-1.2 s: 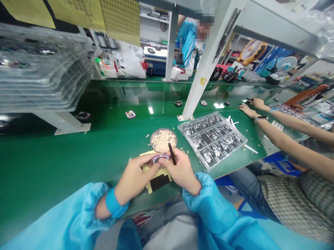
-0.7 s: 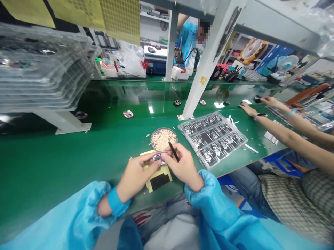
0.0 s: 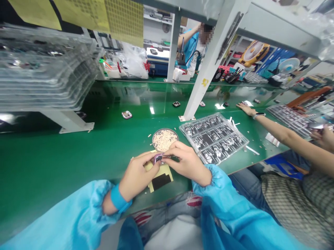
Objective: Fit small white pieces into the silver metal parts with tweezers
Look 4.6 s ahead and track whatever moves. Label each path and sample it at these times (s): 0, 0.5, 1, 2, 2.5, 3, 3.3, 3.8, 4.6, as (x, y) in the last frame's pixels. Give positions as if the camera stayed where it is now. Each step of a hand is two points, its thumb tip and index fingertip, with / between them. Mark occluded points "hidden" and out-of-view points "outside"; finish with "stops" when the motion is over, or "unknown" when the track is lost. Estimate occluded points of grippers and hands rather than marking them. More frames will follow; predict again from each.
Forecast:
black tweezers: (171, 158) (173, 148) (185, 149) (178, 159) (189, 158) (183, 162) (183, 164) (184, 158) (201, 161)
silver metal part with purple rim: (158, 159) (156, 151) (138, 115) stops
silver metal part with purple rim: (127, 115) (127, 115) (136, 131) (155, 164) (154, 161) (156, 161) (156, 161) (159, 160) (163, 161)
left hand: (160, 161)/(164, 155) (156, 151)/(159, 144) (139, 113)/(130, 104) (163, 174)/(165, 158) (163, 160)/(162, 158) (161, 161)/(163, 157) (162, 161)/(164, 155) stops
right hand: (164, 160)/(162, 157) (166, 150)/(166, 149) (183, 149)/(178, 151) (170, 165)/(172, 164) (179, 160)/(183, 159) (171, 166)/(172, 161) (170, 167)/(172, 162) (173, 162)/(175, 159) (205, 145)/(200, 157)

